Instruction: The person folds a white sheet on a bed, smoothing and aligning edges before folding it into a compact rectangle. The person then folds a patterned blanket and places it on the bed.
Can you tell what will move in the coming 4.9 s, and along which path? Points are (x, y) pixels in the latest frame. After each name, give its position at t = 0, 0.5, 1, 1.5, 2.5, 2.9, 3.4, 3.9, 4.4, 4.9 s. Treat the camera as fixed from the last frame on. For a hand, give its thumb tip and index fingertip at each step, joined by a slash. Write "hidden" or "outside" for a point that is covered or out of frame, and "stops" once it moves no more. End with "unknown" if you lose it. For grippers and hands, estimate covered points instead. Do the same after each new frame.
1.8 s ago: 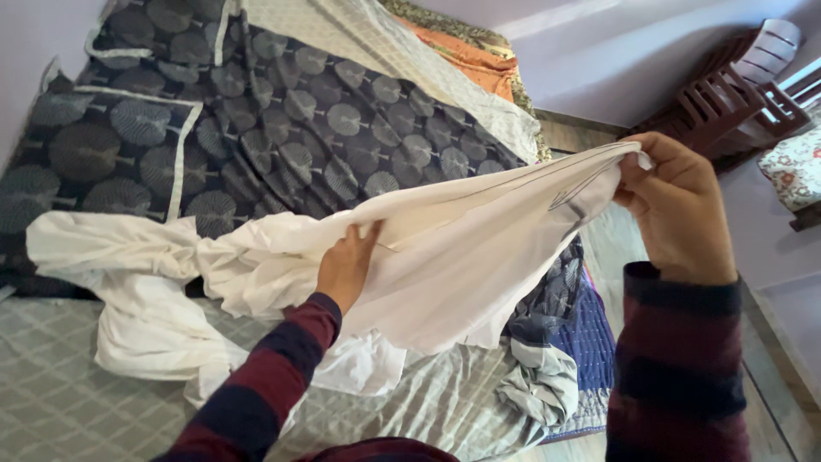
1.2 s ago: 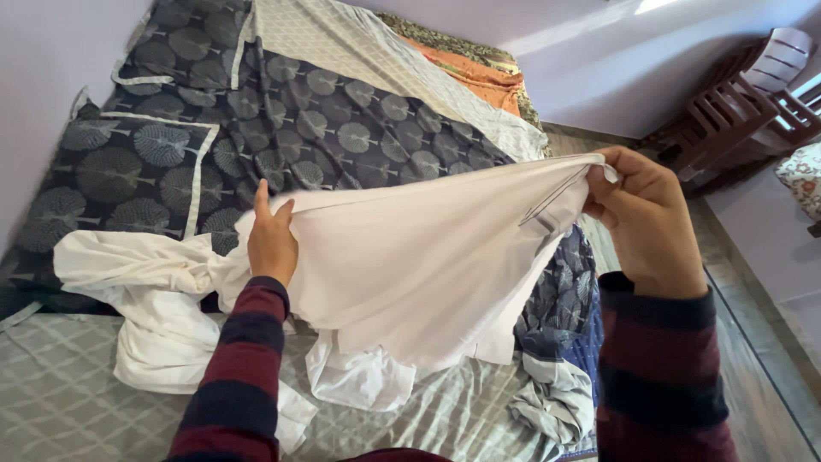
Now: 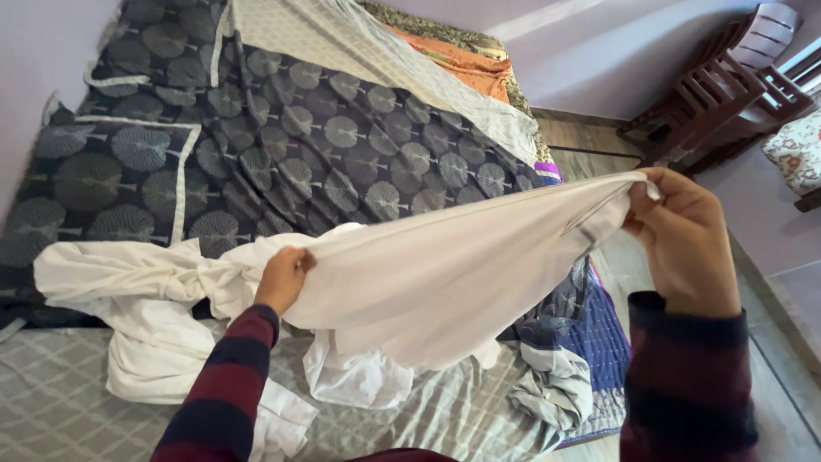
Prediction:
white sheet: (423, 282) (444, 282) (450, 282) (443, 282) (461, 79) (455, 44) (425, 132) (414, 188) (387, 294) (381, 321)
left hand: (307, 265)/(311, 263) (346, 344)/(340, 335) (369, 352)/(362, 346) (346, 324)/(337, 318) outside outside outside outside (405, 127)/(402, 117) (466, 161)/(459, 150)
right hand: (639, 184)/(624, 184) (703, 130)/(690, 131) (716, 132)/(702, 133) (730, 142)/(718, 141) outside outside (806, 29)/(801, 5) (738, 89)/(729, 79) (511, 175)/(489, 128) (463, 166)/(448, 168)

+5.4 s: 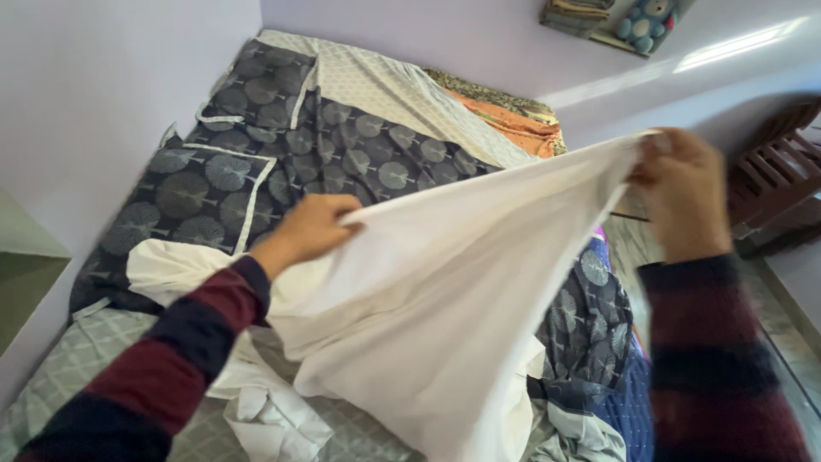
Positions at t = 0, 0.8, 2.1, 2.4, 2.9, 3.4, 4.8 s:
white sheet: (449, 302) (454, 298) (443, 316) (441, 321) (434, 300) (484, 177) (441, 223)
left hand: (362, 226)/(359, 217) (171, 180)/(183, 188) (198, 166)/(198, 169) (175, 192)/(177, 189) (148, 123)/(157, 112) outside (76, 26)/(89, 33)
right hand: (648, 152)/(632, 144) (741, 209)/(731, 208) (720, 245)/(712, 246) (719, 253)/(710, 252) (697, 247)/(689, 245) outside (733, 166)/(715, 172)

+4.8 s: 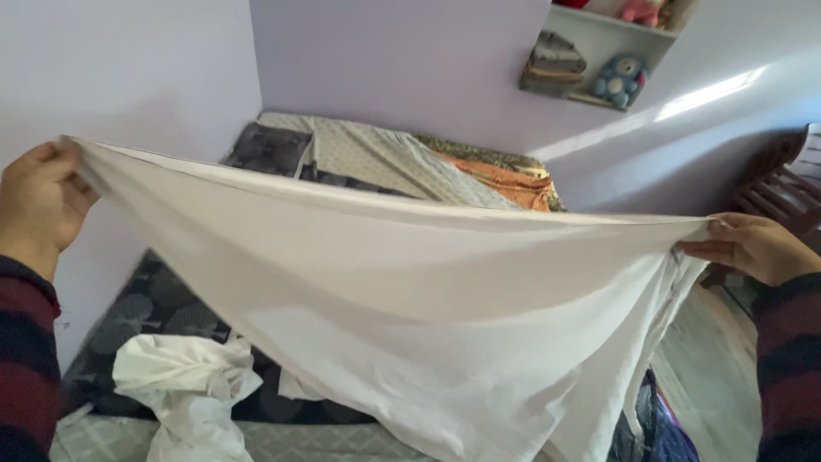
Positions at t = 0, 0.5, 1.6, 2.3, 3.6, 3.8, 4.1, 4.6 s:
white sheet: (430, 302) (375, 335) (432, 329) (447, 328) (465, 315) (462, 299) (451, 321) (425, 365)
left hand: (82, 148)/(94, 152) (122, 265)/(118, 274) (459, 380)/(460, 387) (450, 358)/(449, 361) (424, 255)/(422, 254) (385, 216)/(382, 216) (313, 237)/(306, 228) (138, 312)/(128, 311)
right hand: (716, 223)/(700, 228) (555, 219)/(552, 223) (476, 372)/(472, 371) (487, 381)/(476, 368) (577, 352)/(570, 340) (636, 351)/(632, 348) (713, 359)/(708, 359) (810, 322)/(808, 326)

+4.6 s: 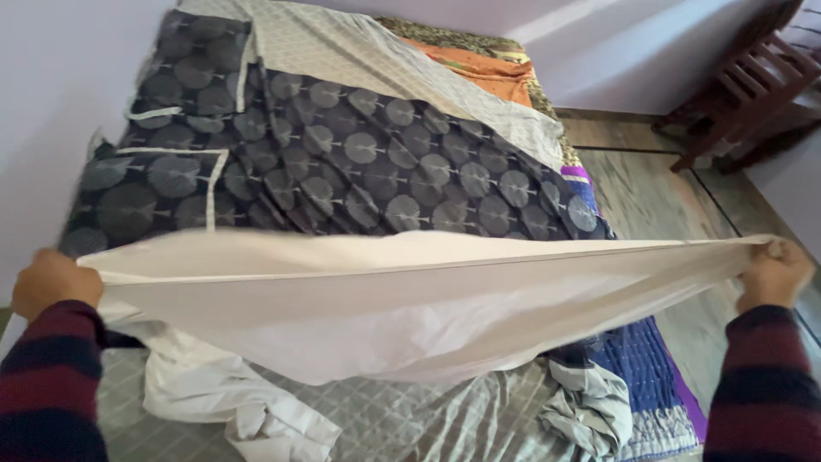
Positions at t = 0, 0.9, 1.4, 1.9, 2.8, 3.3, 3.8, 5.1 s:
white sheet: (398, 302) (399, 355) (390, 333) (418, 264) (365, 135) (358, 213) (359, 210) (341, 208)
left hand: (80, 272)/(68, 271) (210, 304)/(210, 301) (62, 280)/(59, 280) outside outside outside outside/(8, 181) (149, 287)/(149, 284)
right hand: (758, 234)/(755, 238) (595, 231)/(596, 229) (660, 267)/(671, 257) (677, 33)/(657, 34) outside/(817, 48) (720, 144)/(701, 141) (663, 185)/(655, 188) (503, 235)/(502, 231)

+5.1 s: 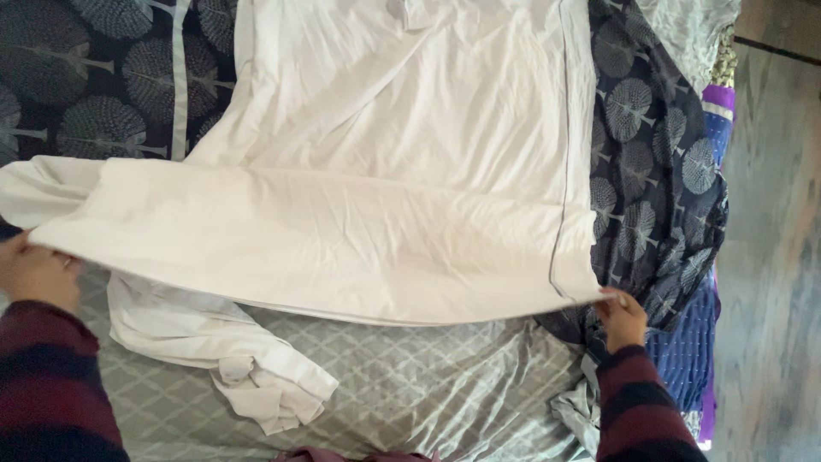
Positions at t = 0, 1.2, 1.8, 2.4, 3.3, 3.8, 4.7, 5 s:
white sheet: (385, 173) (414, 210) (536, 414) hidden hidden hidden outside outside
left hand: (63, 220)/(66, 211) (389, 341)/(356, 307) (282, 345)/(280, 325) unknown
right hand: (597, 292)/(598, 282) (487, 309)/(467, 273) unknown

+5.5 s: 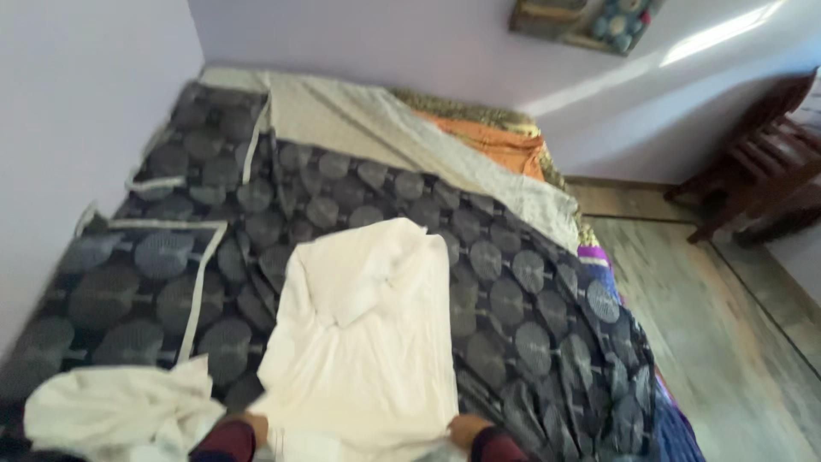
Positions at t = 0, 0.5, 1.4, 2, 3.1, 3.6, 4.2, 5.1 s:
white sheet: (362, 340) (381, 188) (379, 213) (379, 304) (369, 424) (375, 340) (377, 312) (378, 315)
left hand: (280, 370)/(287, 360) (263, 168)/(260, 149) (265, 198)/(266, 186) (210, 329)/(223, 299) outside (290, 300)/(287, 296) (311, 377)/(288, 367) (282, 370)/(279, 367)
right hand: (504, 434)/(502, 421) (518, 175)/(516, 167) (511, 191)/(499, 181) (594, 363)/(578, 340) outside (481, 297)/(488, 290) (464, 347)/(485, 329) (502, 370)/(503, 368)

